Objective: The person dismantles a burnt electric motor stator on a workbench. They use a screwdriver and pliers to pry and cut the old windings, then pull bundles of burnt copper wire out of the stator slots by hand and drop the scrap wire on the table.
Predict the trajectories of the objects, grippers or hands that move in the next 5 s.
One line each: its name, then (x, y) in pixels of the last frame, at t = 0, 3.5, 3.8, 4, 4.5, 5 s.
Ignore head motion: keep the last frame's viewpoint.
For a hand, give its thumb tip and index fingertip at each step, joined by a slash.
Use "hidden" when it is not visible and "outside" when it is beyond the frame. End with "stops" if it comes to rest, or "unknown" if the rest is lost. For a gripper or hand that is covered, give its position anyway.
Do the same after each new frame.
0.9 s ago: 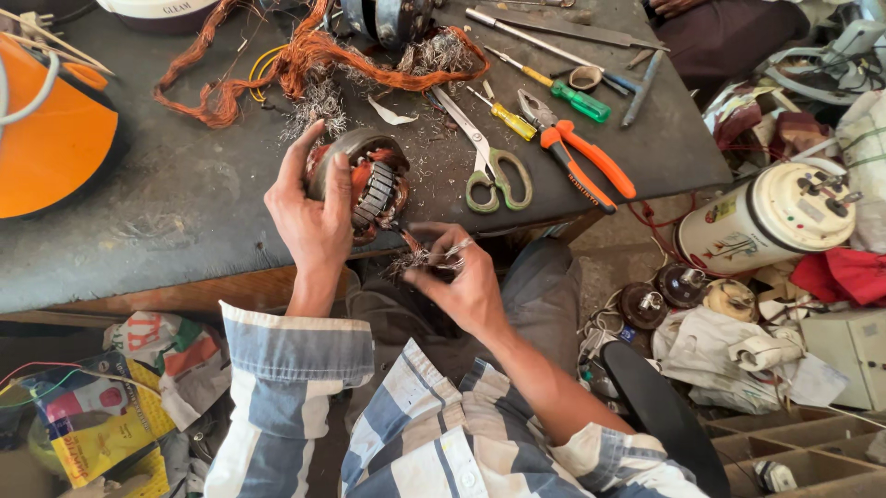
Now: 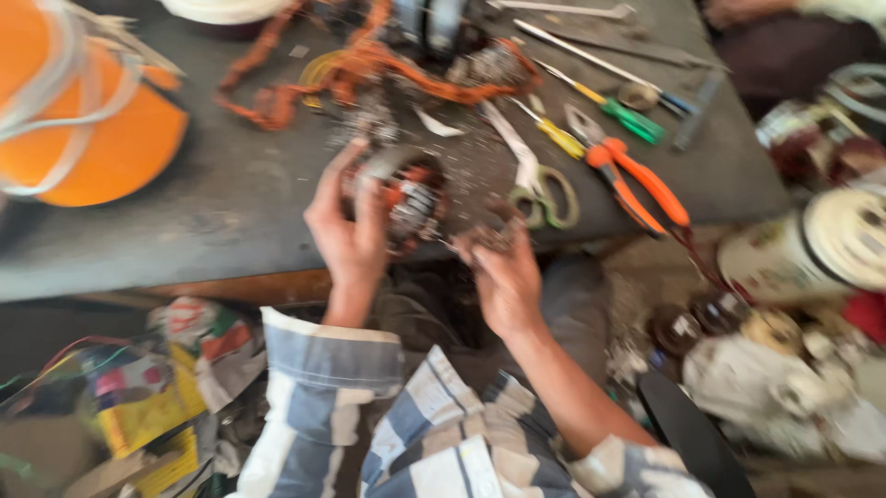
round motor stator with burnt windings: (396, 196) (411, 198) (410, 197) (413, 196) (440, 188) (413, 185)
frayed bundle of burnt wire: (478, 239) hidden hidden hidden hidden (469, 265)
right hand: (476, 252)/(490, 205) (399, 236)/(411, 207) (400, 231)/(412, 205) (402, 230)/(412, 205) (417, 221)/(428, 200) (488, 252)/(488, 240)

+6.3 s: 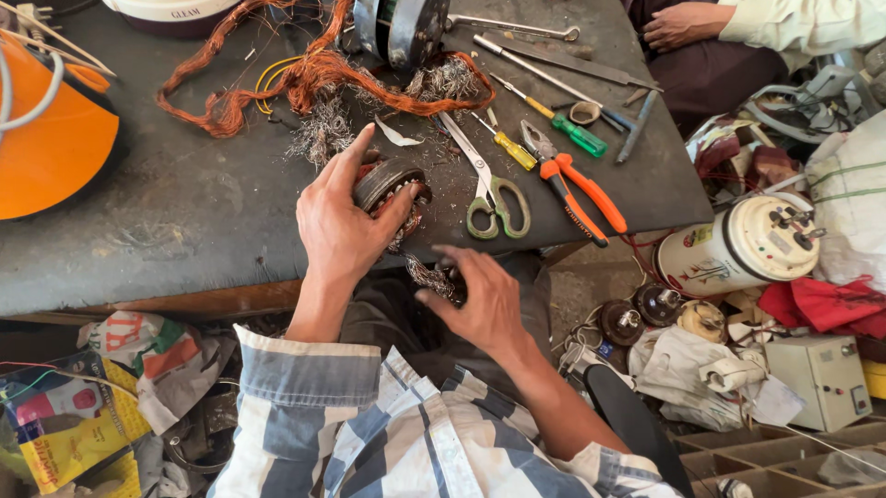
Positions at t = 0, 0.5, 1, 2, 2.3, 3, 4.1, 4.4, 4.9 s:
round motor stator with burnt windings: (389, 202) (391, 199) (391, 199) (407, 188) (405, 191) (403, 180) (399, 179) stops
frayed bundle of burnt wire: (432, 278) (421, 282) (430, 300) (453, 305) (432, 299) stops
left hand: (412, 188)/(370, 122) (415, 188)/(372, 122) (415, 185)/(376, 118) (432, 146)/(411, 113) (434, 145)/(415, 112) (446, 147)/(435, 110) (438, 145)/(426, 112) stops
right hand: (426, 292)/(440, 255) (413, 260)/(409, 254) (419, 268)/(393, 272) (433, 308)/(421, 310) (433, 313)/(420, 314) (731, 219)/(727, 205) (843, 125)/(809, 84) outside/(857, 7) outside

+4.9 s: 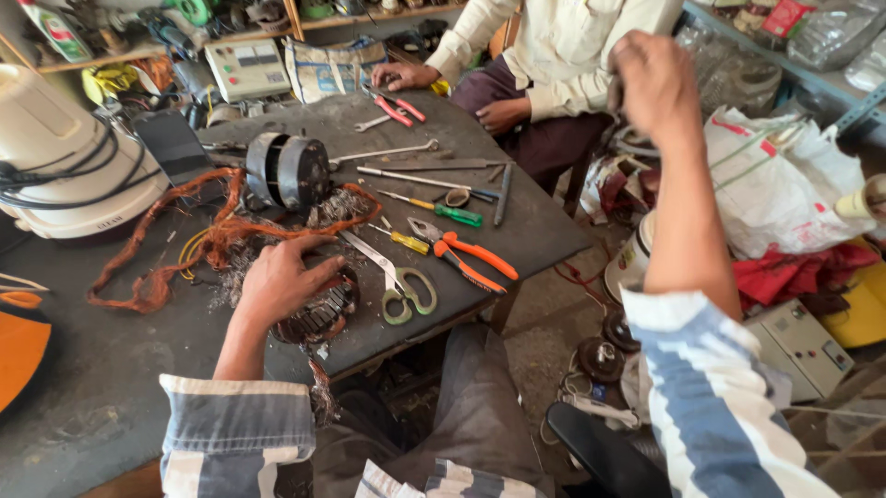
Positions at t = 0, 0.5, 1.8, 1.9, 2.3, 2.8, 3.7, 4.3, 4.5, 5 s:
round motor stator with burnt windings: (316, 303) (313, 301) (312, 307) (311, 306) (307, 312) (304, 318) (319, 309) (297, 315) stops
frayed bundle of burnt wire: (321, 391) (321, 391) (321, 391) (321, 391) (337, 402) (342, 404) (335, 399) stops
left hand: (341, 263)/(328, 240) (340, 262)/(328, 235) (319, 264)/(301, 243) (315, 266)/(297, 247) (308, 276)/(289, 252) (304, 291)/(282, 257) (331, 270)/(307, 245) (296, 283)/(284, 252) (293, 296)/(284, 263) (293, 298)/(274, 256)
right hand: (617, 31)/(610, 62) (649, 90)/(644, 130) (401, 339)/(403, 316) (374, 369)/(376, 334) (312, 372)/(332, 353) (322, 370)/(329, 361) (455, 282)/(458, 264) (469, 281)/(473, 241) (471, 280)/(471, 246) (471, 273)/(476, 255)

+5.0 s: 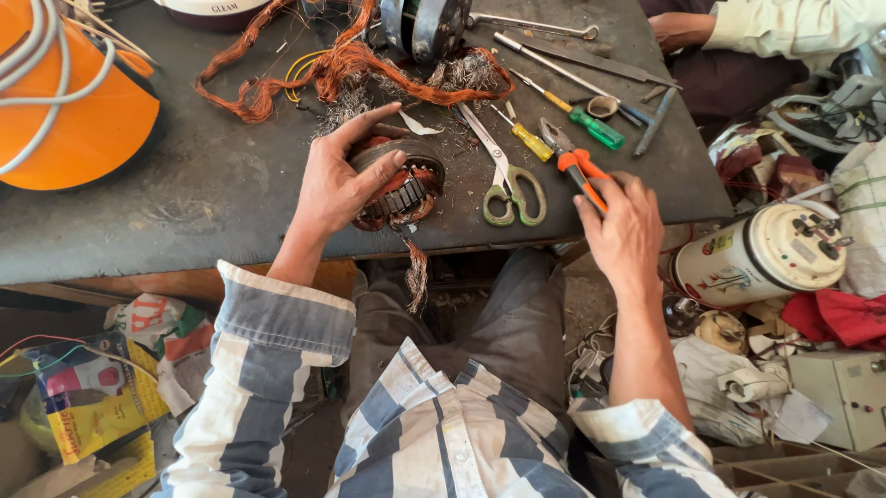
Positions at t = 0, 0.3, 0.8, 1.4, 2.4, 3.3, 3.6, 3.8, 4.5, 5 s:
orange-handled pliers: (580, 167) (591, 201) (467, 277) (415, 238) (416, 243) (638, 196) (656, 202) (556, 244) (423, 267) (410, 257)
left hand: (404, 157)/(395, 104) (399, 162)/(373, 97) (394, 154)/(390, 116) (414, 167)/(384, 100) (410, 167)/(388, 103) (401, 163)/(390, 116) (395, 156)/(393, 115) (390, 148)/(393, 115) (394, 160)/(394, 126) (401, 171)/(399, 132)
right hand: (581, 200)/(595, 182) (609, 243)/(596, 228) (511, 343)/(491, 319) (464, 281)/(437, 265) (449, 298)/(426, 277) (614, 283)/(600, 248) (609, 256)/(615, 233) (557, 312)/(534, 280) (475, 305)/(409, 285) (448, 304)/(419, 284)

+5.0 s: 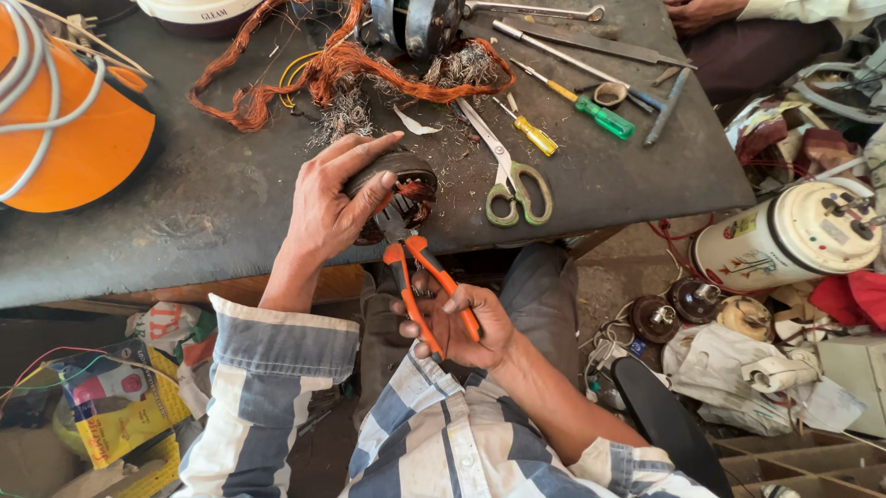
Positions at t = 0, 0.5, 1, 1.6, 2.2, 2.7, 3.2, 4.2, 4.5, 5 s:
orange-handled pliers: (411, 261) (426, 270) (423, 282) (424, 272) (423, 281) (429, 293) (474, 303) (402, 231) (408, 250) (413, 259)
left hand: (397, 174)/(394, 133) (384, 159)/(381, 131) (378, 148)/(376, 122) (386, 156)/(381, 128) (377, 140)/(374, 113) (396, 152)/(388, 123) (400, 154)/(395, 126) (393, 155)/(392, 131) (398, 164)/(399, 137) (392, 161)/(388, 134)
right hand: (454, 305)/(423, 286) (451, 329)/(439, 286) (450, 339)/(420, 290) (475, 312)/(425, 297) (430, 318)/(423, 289) (446, 342)/(428, 326) (502, 359)/(488, 348) (443, 256)/(392, 241) (432, 313)/(407, 290) (462, 295)/(402, 277)

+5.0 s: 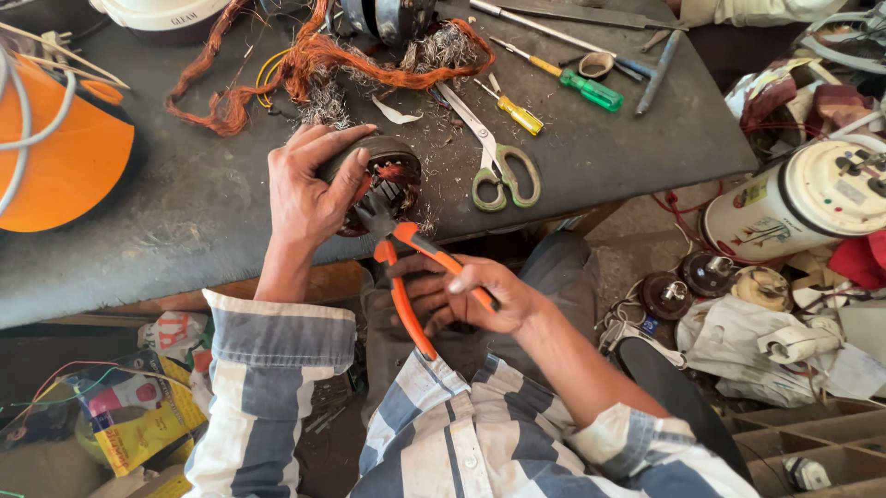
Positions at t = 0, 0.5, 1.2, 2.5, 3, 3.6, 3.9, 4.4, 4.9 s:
round motor stator with burnt windings: (375, 183) (375, 185) (364, 180) (367, 179) (382, 179) (386, 177) (386, 173) (391, 162) (397, 160)
orange-handled pliers: (403, 252) (403, 245) (414, 262) (412, 272) (467, 300) (503, 285) (523, 291) (553, 122) (553, 122)
left hand: (371, 152)/(366, 125) (380, 161)/(370, 128) (344, 143)/(343, 123) (357, 134)/(350, 118) (389, 146)/(373, 121) (391, 138)/(380, 120) (394, 133)/(380, 119) (415, 105)/(393, 100) (416, 105)/(396, 104)
right hand: (455, 285)/(394, 270) (456, 277)/(413, 267) (434, 314)/(426, 264) (420, 312)/(422, 278) (478, 343)/(461, 317) (549, 340)/(511, 320) (553, 351)/(522, 312) (502, 175)/(517, 130) (423, 215)/(421, 192)

